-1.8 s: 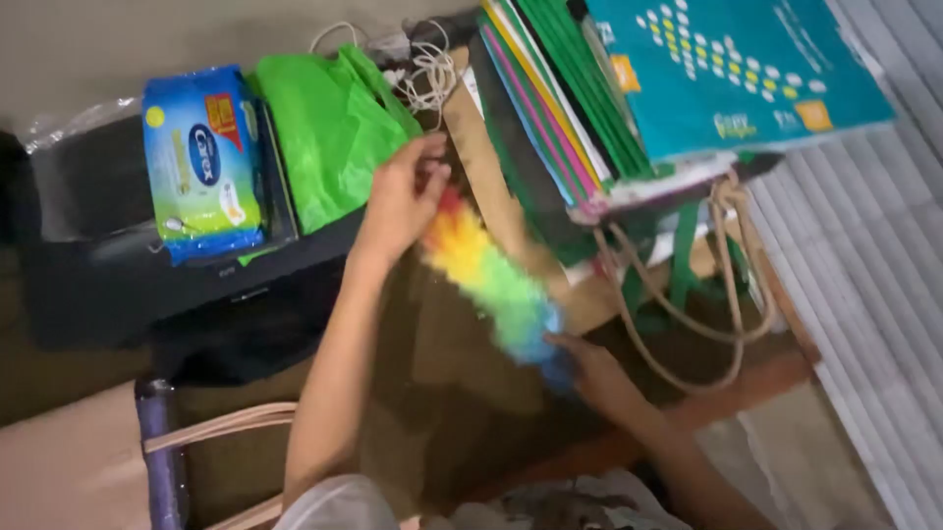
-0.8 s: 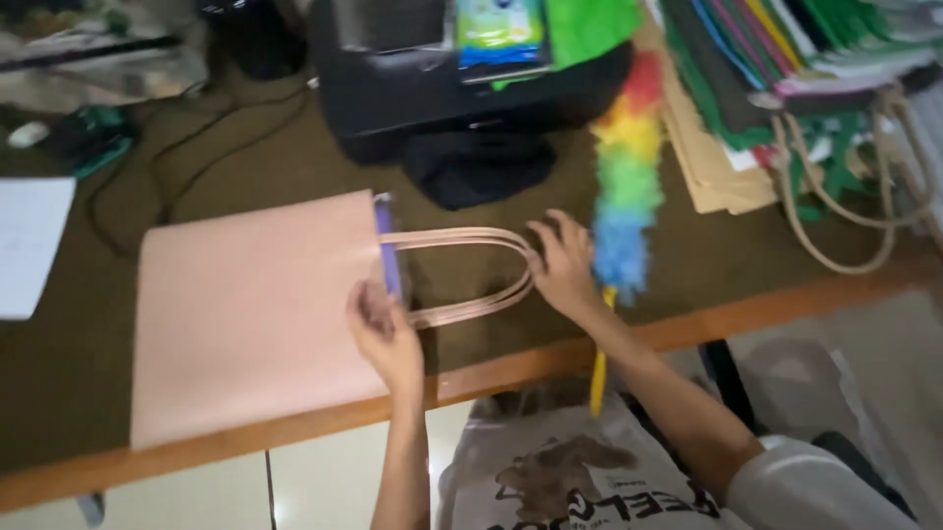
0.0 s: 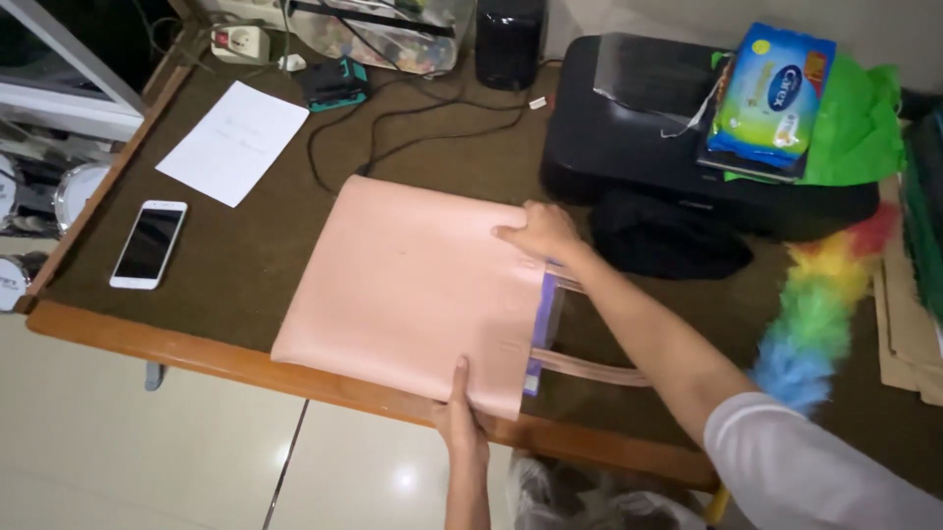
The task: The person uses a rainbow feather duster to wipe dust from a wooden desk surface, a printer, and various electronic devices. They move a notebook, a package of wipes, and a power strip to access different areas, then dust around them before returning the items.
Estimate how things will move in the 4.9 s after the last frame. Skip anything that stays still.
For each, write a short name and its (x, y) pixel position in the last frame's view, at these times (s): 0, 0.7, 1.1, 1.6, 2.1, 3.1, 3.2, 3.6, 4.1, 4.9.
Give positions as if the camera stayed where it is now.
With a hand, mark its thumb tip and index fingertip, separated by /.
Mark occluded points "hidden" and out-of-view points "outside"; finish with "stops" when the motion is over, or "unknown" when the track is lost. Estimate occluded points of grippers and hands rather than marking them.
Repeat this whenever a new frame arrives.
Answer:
pink tote bag: (415, 294) (550, 226) outside outside outside outside stops
blue wipes pack with dark notebook: (771, 96) (771, 96) (771, 96) (771, 96) (771, 96) (734, 87) (732, 90) (765, 100) (740, 120) (828, 237)
green plastic bag: (858, 125) (858, 125) (858, 125) (858, 125) (858, 125) (858, 125) (858, 125) (834, 98) (892, 200) (929, 234)
left hand: (461, 360)/(448, 357) (565, 340)/(524, 313) outside/(887, 253) outside outside (720, 119)/(655, 100) (728, 121)/(666, 106) (784, 127)/(714, 122) (771, 158)/(681, 151) (831, 281)/(804, 267)
right hand: (492, 232)/(524, 224) (741, 204)/(766, 237) outside outside outside (834, 186)/(849, 169) (812, 168)/(826, 164) (777, 150)/(788, 151) outside (916, 302)/(922, 283)

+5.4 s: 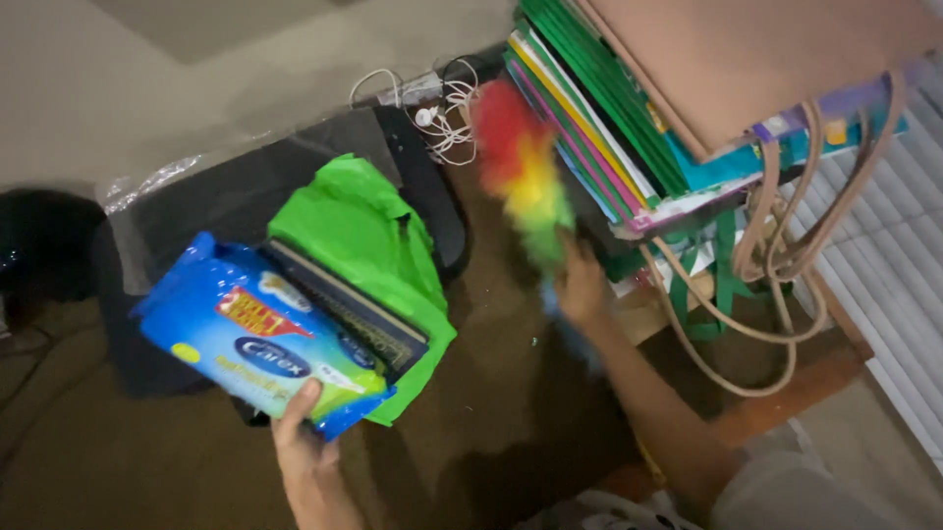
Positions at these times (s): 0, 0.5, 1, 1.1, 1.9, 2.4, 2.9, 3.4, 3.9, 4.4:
rainbow feather duster: (548, 236) (535, 163) (535, 163) (535, 163) (570, 311) (569, 322) (575, 312) (571, 333) stops
blue wipes pack with dark notebook: (268, 339) (274, 325) (305, 316) (306, 308) (481, 121) (494, 136) (486, 147) stops
green plastic bag: (368, 250) (371, 220) (399, 214) (403, 211) (559, 174) (548, 175) (548, 219) stops
black cloth cap: (341, 357) (341, 357) (341, 357) (341, 357) (341, 357) (341, 357) (341, 357) (341, 357) (421, 257) (514, 101)
left hand: (318, 388)/(288, 343) (316, 365)/(291, 338) (342, 355)/(317, 330) (347, 349)/(322, 322) (514, 148)/(466, 144) (503, 154)/(442, 132) (476, 265)/(462, 239) (349, 396)/(335, 375) (409, 352)/(383, 322) (466, 342)/(453, 315)
right hand: (567, 274)/(557, 222) (468, 173)/(451, 153) (457, 141)/(459, 99) (481, 150)/(480, 120) (601, 370)/(580, 334) (607, 373)/(591, 349) (534, 344)/(526, 311) (408, 342)/(382, 322) (531, 241)/(519, 216) (564, 198)/(577, 164)

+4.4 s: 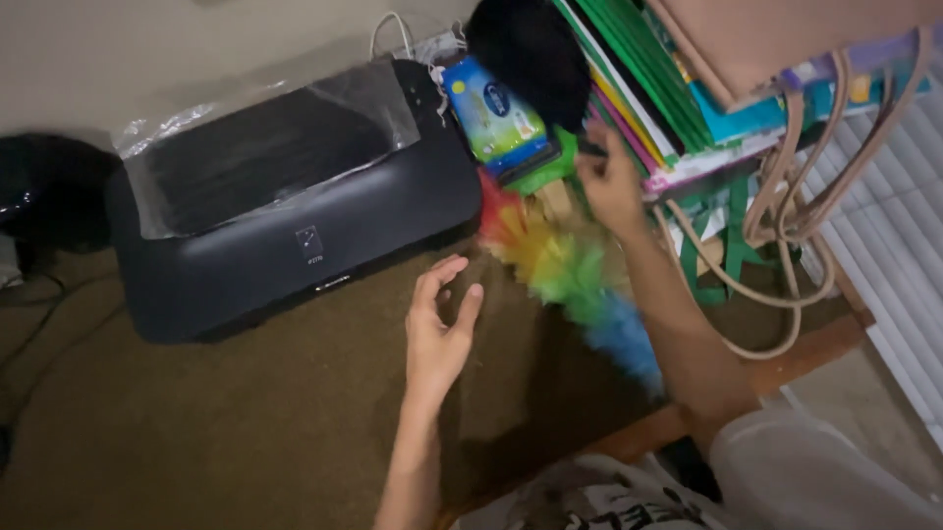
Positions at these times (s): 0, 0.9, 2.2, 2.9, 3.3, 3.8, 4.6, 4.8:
rainbow feather duster: (578, 283) (644, 283) (558, 442) (481, 403) (512, 199) (376, 235) (133, 268) (125, 258)
left hand: (477, 289)/(465, 263) (547, 287)/(551, 269) (638, 251)/(651, 229) (542, 265)/(548, 241) (443, 294)/(447, 274) (353, 360)/(352, 344) (245, 419)/(241, 403) (230, 416)/(227, 399)
right hand: (575, 158)/(589, 123) (709, 402)/(711, 379) outside (568, 475)/(555, 462) (586, 293)/(587, 299) (513, 299)/(510, 287) (330, 287)/(313, 268) (305, 268)/(287, 252)

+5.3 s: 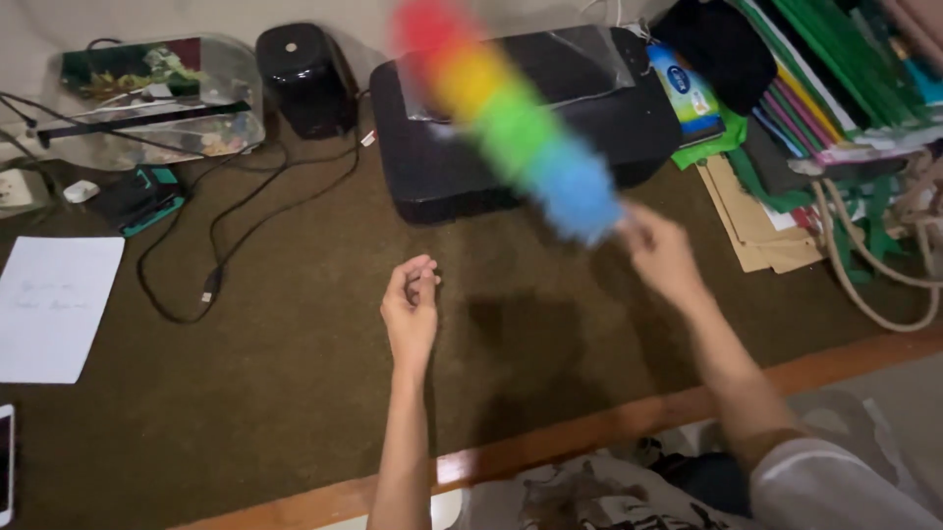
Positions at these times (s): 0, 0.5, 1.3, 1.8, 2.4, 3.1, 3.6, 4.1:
rainbow feather duster: (519, 132) (474, 174) (600, 175) (717, 124) (607, 124) (647, 263) (561, 319) (699, 291)
plastic-covered black printer lid: (538, 69) (538, 69) (516, 57) (529, 10) (519, 5) (510, 61) (515, 73) (515, 73)
left hand: (426, 273)/(427, 259) (442, 277)/(443, 263) (509, 92)/(511, 80) (511, 3)/(507, 10) outside (509, 104)/(507, 102) (552, 143)/(557, 136) (520, 247)/(524, 240)
right hand: (622, 223)/(616, 205) (548, 274)/(540, 262) (685, 289)/(679, 275) (770, 234)/(770, 221) (706, 228)/(693, 214) (737, 350)/(728, 346) (686, 378)/(677, 364) (707, 405)/(705, 401)

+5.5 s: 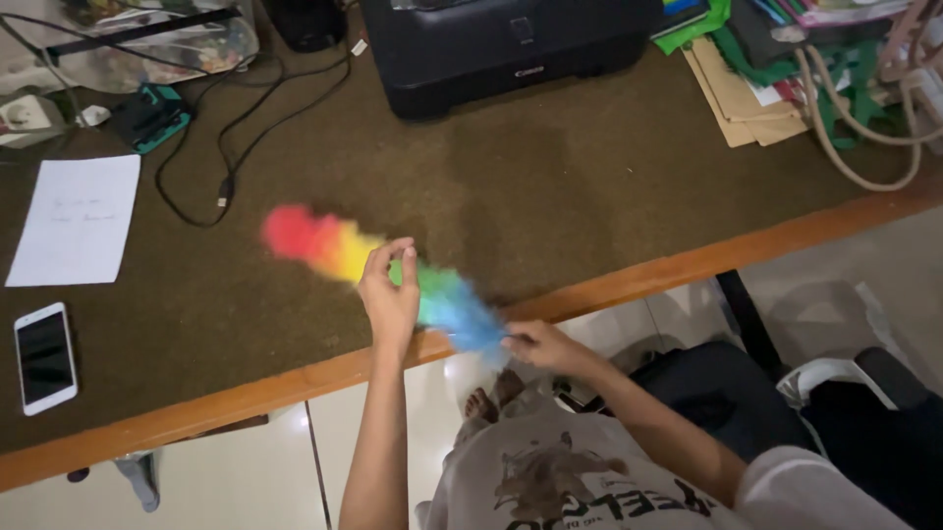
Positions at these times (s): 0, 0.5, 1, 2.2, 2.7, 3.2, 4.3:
rainbow feather duster: (427, 291) (438, 222) (405, 177) (432, 196) (437, 211) (371, 101) (421, 171)
black USB cable: (236, 125) (236, 125) (236, 125) (236, 125) (274, 145) (214, 84) (273, 138)
left hand: (407, 251)/(410, 241) (387, 264)/(389, 254) (346, 254)/(348, 245) (341, 87)/(338, 72) (342, 85)/(334, 97) (317, 12)/(322, 0) (263, 146)/(255, 137)
right hand: (502, 338)/(511, 353) (516, 295)/(519, 299) (500, 244)/(499, 237) (491, 269)/(491, 258) (493, 301)/(498, 284) (423, 188)/(421, 167) (496, 240)/(495, 225)

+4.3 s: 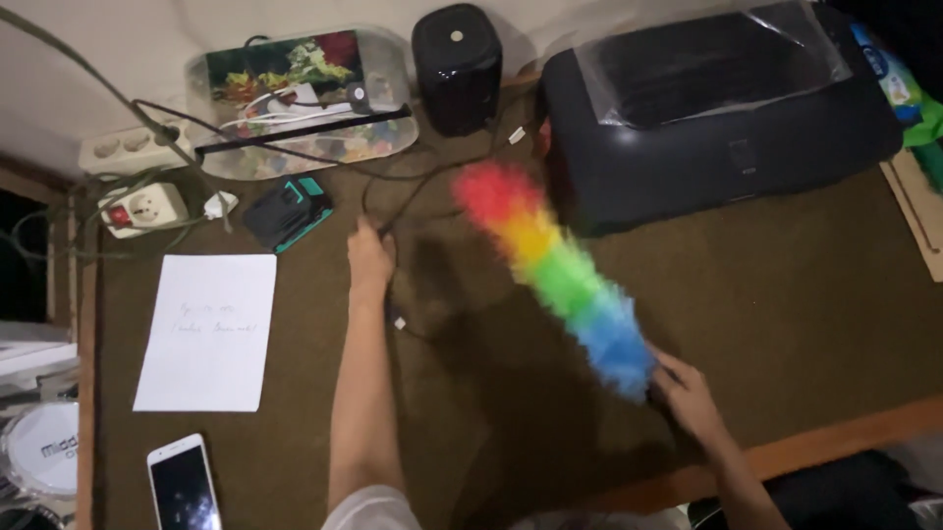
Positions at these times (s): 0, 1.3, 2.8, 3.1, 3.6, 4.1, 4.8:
rainbow feather duster: (567, 280) (421, 349) (414, 347) (414, 347) (414, 347) (414, 347) hidden
black USB cable: (390, 221) (422, 180) stops
white smartphone: (184, 486) (211, 477) (191, 494) (191, 494) (191, 494) hidden hidden
white handwritten paper: (206, 331) (206, 331) (248, 306) (212, 340) (539, 339) (872, 372) outside
left hand: (385, 235)/(377, 224) (231, 509)/(191, 504) (235, 349)/(189, 355) (218, 375)/(216, 367) (531, 460)/(508, 422) (771, 402)/(752, 347) (882, 316)/(856, 272)
right hand: (654, 367)/(646, 344) (475, 391)/(458, 358) (327, 389)/(324, 372) (347, 378)/(347, 358) (615, 410)/(617, 367) (902, 480)/(886, 452) (927, 340)/(904, 333)

